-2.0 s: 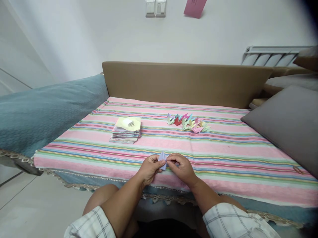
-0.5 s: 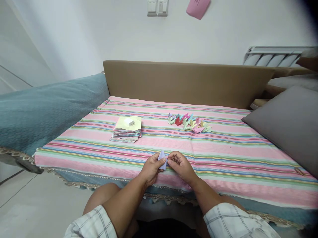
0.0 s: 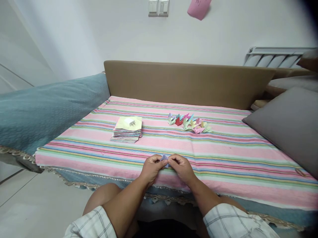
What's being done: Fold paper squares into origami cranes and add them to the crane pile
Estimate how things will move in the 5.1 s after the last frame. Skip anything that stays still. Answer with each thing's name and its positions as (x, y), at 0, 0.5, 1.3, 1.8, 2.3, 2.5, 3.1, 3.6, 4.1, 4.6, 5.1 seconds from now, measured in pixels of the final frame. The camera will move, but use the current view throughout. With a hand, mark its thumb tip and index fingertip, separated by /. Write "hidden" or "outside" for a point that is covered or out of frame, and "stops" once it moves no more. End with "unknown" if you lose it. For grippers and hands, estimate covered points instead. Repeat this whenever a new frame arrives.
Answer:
left hand: (168, 161)/(165, 162) (164, 155)/(164, 161) (170, 162)/(165, 164) (168, 160)/(161, 159) (166, 158)/(167, 162) (163, 156)/(166, 163) (162, 154)/(163, 157) (162, 156)/(165, 162) (164, 157)/(168, 163) stops
right hand: (169, 160)/(168, 163) (168, 159)/(168, 163) (174, 154)/(171, 156) (172, 158)/(170, 158) (172, 158)/(172, 162) (172, 157)/(173, 161) (176, 153)/(176, 157) (170, 161)/(172, 154) (173, 156)/(172, 154) (174, 154)/(171, 156) (171, 157)/(169, 154)

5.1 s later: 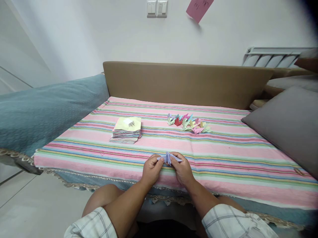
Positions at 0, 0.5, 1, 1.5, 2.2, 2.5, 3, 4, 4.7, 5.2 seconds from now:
lavender origami crane: (168, 158) (168, 159) (167, 159) (164, 158) (163, 156) (163, 156) (162, 155) (165, 151) (167, 148) (173, 135)
left hand: (164, 158)/(167, 164) (166, 158)/(167, 165) (166, 158)/(167, 166) (161, 153)/(166, 164) (159, 150)/(162, 162) (158, 151)/(162, 157) (154, 151)/(157, 155) (160, 152)/(158, 155) (157, 150)/(159, 156) (157, 149)/(160, 157)
right hand: (170, 157)/(168, 155) (169, 157)/(168, 158) (169, 157)/(168, 163) (169, 154)/(168, 165) (169, 152)/(169, 165) (170, 152)/(168, 159) (172, 151)/(171, 154) (170, 153)/(172, 149) (172, 149)/(172, 149) (176, 136)/(176, 136)

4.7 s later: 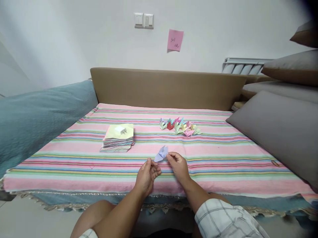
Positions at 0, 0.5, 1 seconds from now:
lavender origami crane: (161, 155) (166, 140) (169, 130)
right hand: (167, 155)/(167, 155) (169, 141)/(169, 141) (171, 131)/(170, 132)

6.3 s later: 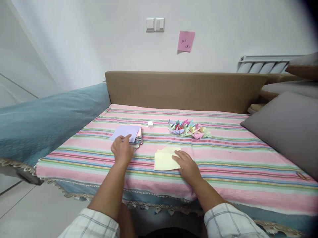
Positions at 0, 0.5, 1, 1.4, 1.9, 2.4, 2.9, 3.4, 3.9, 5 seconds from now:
white plug charger: (150, 124) (150, 124) (150, 124) (145, 125) (139, 126) (132, 127) (127, 131) stops
left hand: (132, 147)/(132, 136) (127, 135)/(128, 133) (139, 130)/(137, 128) (156, 125)/(154, 122) (157, 125)/(157, 123) (131, 129)/(134, 126) (168, 173)/(168, 157) (164, 173)/(165, 159) (163, 171)/(165, 163) (158, 160)/(154, 162)
right hand: (183, 166)/(171, 158) (177, 174)/(170, 167) (178, 175)/(170, 167) (176, 173)/(168, 166) (177, 174)/(169, 165) (177, 174)/(169, 164) (177, 171)/(172, 162) (185, 174)/(176, 162) (180, 174)/(173, 169) (186, 160)/(187, 166)

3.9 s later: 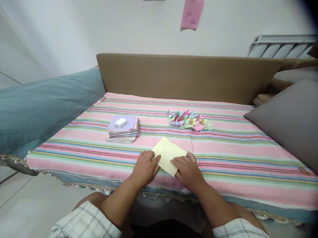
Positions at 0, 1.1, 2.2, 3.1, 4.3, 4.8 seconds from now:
pale yellow paper square: (169, 155) (169, 150) (167, 149) (167, 151) (167, 149) (167, 158)
left hand: (159, 165)/(162, 157) (154, 153)/(150, 155) (171, 173)/(174, 158) (166, 176)/(163, 157) (151, 154)/(153, 153) (155, 160)/(154, 158)
right hand: (177, 168)/(170, 162) (184, 154)/(184, 159) (165, 177)/(164, 158) (179, 167)/(180, 152) (184, 159)/(182, 160) (184, 161)/(180, 163)

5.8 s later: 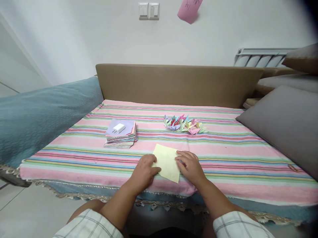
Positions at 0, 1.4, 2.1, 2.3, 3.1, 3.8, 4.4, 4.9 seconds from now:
pale yellow paper square: (166, 162) (165, 161) (166, 161) (166, 161) (166, 154) stops
left hand: (156, 170)/(161, 171) (162, 180)/(163, 163) (150, 165)/(150, 161) (150, 165)/(148, 163) (149, 158)/(145, 162) (169, 179)/(169, 162) (170, 183)/(171, 163) (159, 182)/(159, 164)
right hand: (178, 161)/(175, 160) (176, 179)/(174, 162) (183, 164)/(179, 160) (183, 164)/(181, 163) (182, 157)/(184, 163) (181, 158)/(184, 159) (166, 174)/(162, 160) (181, 165)/(179, 153)

